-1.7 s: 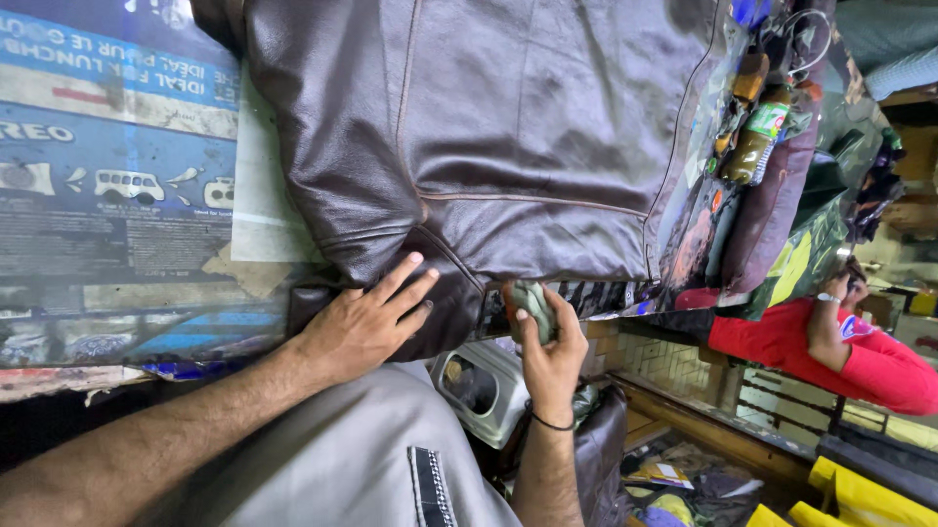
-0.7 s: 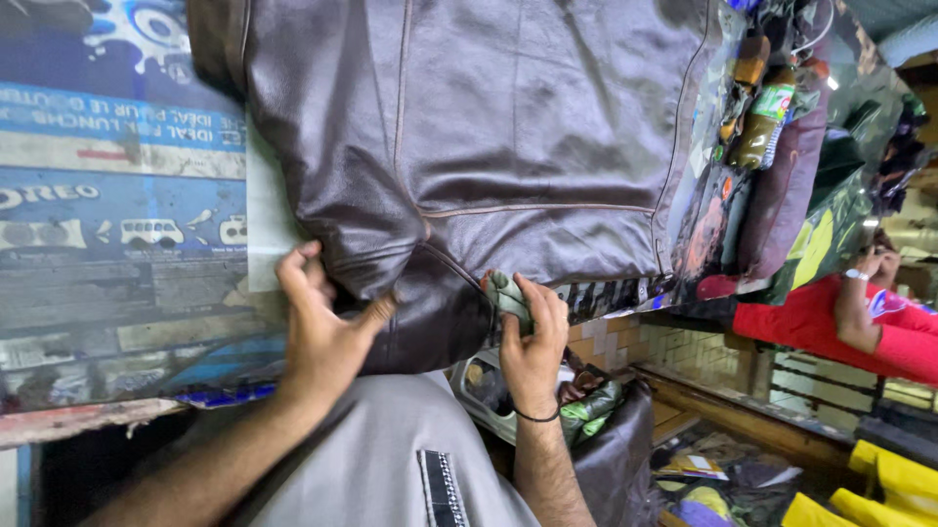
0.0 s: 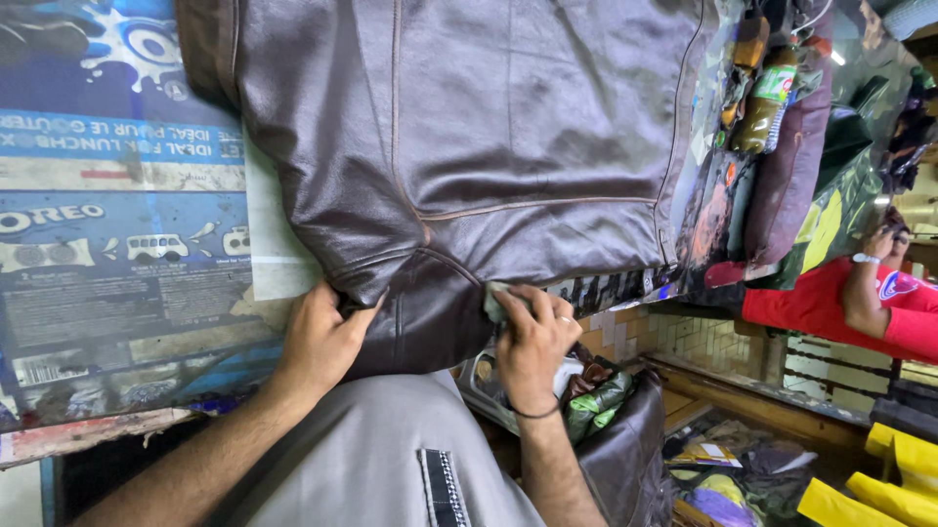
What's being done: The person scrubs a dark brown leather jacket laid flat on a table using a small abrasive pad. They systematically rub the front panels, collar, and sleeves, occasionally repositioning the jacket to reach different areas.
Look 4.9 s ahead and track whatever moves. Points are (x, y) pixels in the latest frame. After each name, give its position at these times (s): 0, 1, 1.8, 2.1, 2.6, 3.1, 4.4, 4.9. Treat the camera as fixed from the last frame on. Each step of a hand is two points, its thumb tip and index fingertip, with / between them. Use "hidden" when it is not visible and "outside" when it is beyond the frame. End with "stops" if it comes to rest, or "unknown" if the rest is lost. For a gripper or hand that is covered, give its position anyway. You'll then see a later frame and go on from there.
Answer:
dark brown leather jacket: (476, 102) (462, 105) (455, 96) (478, 83) (469, 88) (480, 70) (537, 113) (531, 107)
small green and orange abrasive pad: (497, 302) (450, 280) (558, 303) (649, 277) (686, 198) (671, 177) (460, 191) (480, 206)
left hand: (383, 299)/(370, 296) (327, 316)/(352, 310) (271, 286)/(303, 284) (213, 218)/(218, 229) (178, 153)/(200, 175) (215, 130)/(242, 138) (272, 125)/(225, 104) (331, 237)/(279, 217)
right hand: (517, 314)/(498, 290) (470, 302)/(459, 270) (559, 310)/(577, 289) (649, 273)/(673, 267) (684, 189)/(694, 179) (666, 169)/(676, 181) (487, 198)/(456, 166) (486, 213)/(481, 176)

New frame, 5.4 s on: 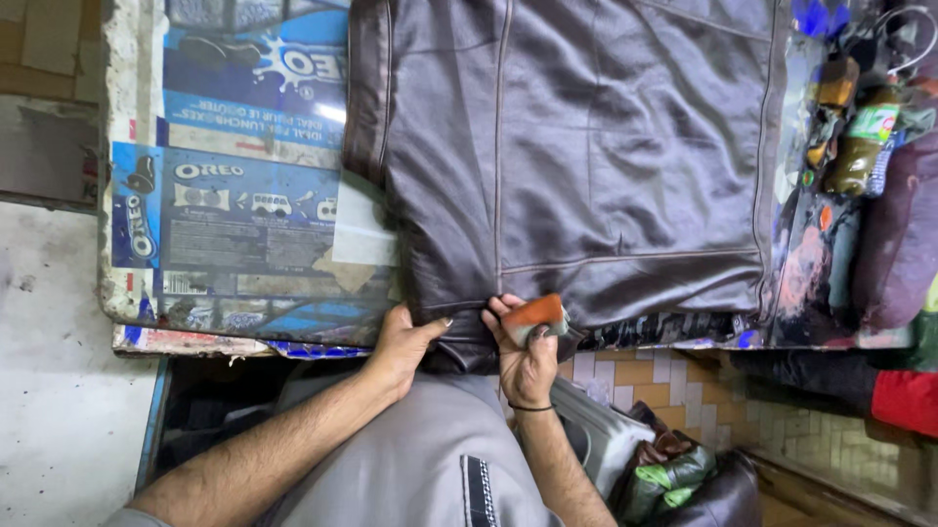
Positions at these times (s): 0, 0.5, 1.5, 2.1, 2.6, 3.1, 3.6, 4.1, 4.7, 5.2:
dark brown leather jacket: (572, 139) (571, 153) (571, 154) (582, 143) (574, 142) (569, 137) (564, 148) (561, 145) (552, 160) (552, 158)
small green and orange abrasive pad: (533, 319) (524, 327) (542, 323) (502, 322) (514, 312) (514, 308) (485, 313) (529, 315) (540, 318) (513, 318)
left hand: (452, 317)/(454, 303) (472, 334)/(470, 303) (449, 322)/(455, 300) (505, 319)/(485, 303) (498, 318)/(481, 301) (480, 324)/(482, 307) (470, 325)/(475, 311) (486, 318)/(486, 303) (449, 330)/(462, 311) (453, 334)/(464, 313)
right hand: (547, 326)/(531, 294) (544, 353)/(539, 319) (541, 341)/(546, 307) (521, 337)/(495, 320) (545, 343)/(521, 307) (530, 340)/(509, 305) (523, 334)/(504, 303) (550, 343)/(546, 306) (533, 335)/(520, 310) (532, 341)/(516, 308)

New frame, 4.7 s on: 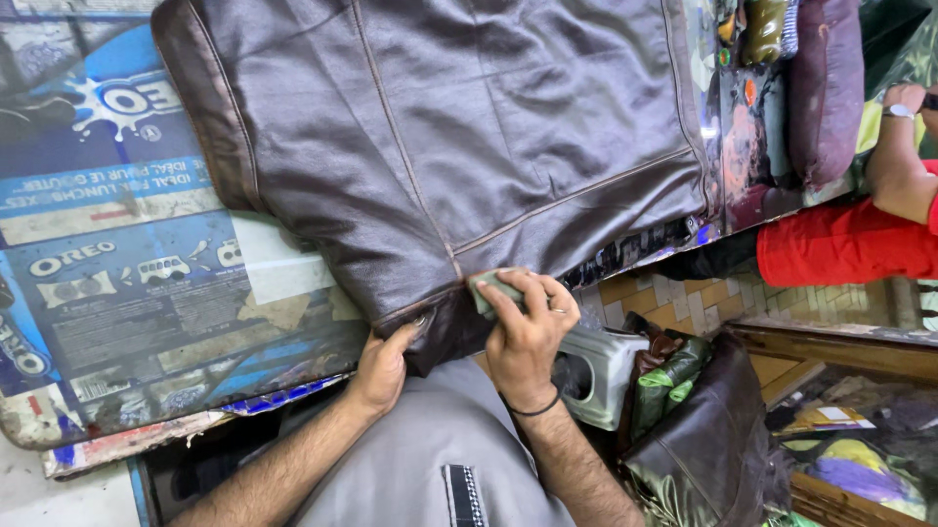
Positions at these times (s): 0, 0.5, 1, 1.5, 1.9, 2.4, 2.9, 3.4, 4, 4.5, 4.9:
dark brown leather jacket: (462, 117) (461, 116) (476, 114) (475, 92) (470, 64) (451, 49) (430, 34) (418, 43) (411, 50) (408, 43) (402, 35)
small green and orange abrasive pad: (494, 290) (467, 299) (524, 279) (428, 212) (407, 206) (382, 204) (327, 217) (356, 259) (352, 289) (346, 275) (362, 302)
left hand: (415, 324)/(423, 300) (419, 328)/(424, 301) (395, 320)/(394, 289) (286, 172)/(262, 162) (295, 147)/(286, 136) (300, 144)/(297, 110) (310, 133)/(310, 97) (314, 127)/(311, 87) (307, 123)/(306, 80) (305, 122)/(303, 74) (309, 121)/(306, 68)
right hand: (493, 308)/(471, 289) (494, 314)/(467, 289) (521, 292)/(528, 257) (441, 215)/(431, 181) (422, 213)/(404, 181) (383, 209)/(382, 170) (337, 225)/(322, 201) (388, 254)/(338, 249) (378, 277)/(337, 278) (389, 283)/(341, 274) (399, 298)/(351, 293)

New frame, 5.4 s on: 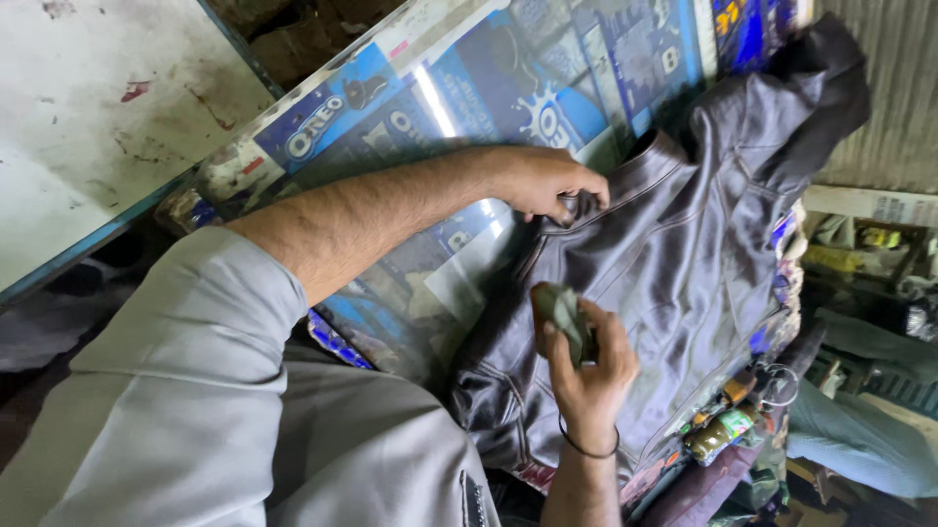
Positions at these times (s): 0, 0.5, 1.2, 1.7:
dark brown leather jacket: (660, 285) (675, 282) (681, 271) (664, 284)
small green and orange abrasive pad: (558, 319) (561, 263) (585, 255) (484, 340)
left hand: (563, 225)/(604, 207) (566, 212)/(607, 189) stops
right hand: (553, 324)/(574, 300) (561, 262)/(573, 239) (588, 279)/(587, 239) (508, 362)/(494, 330)

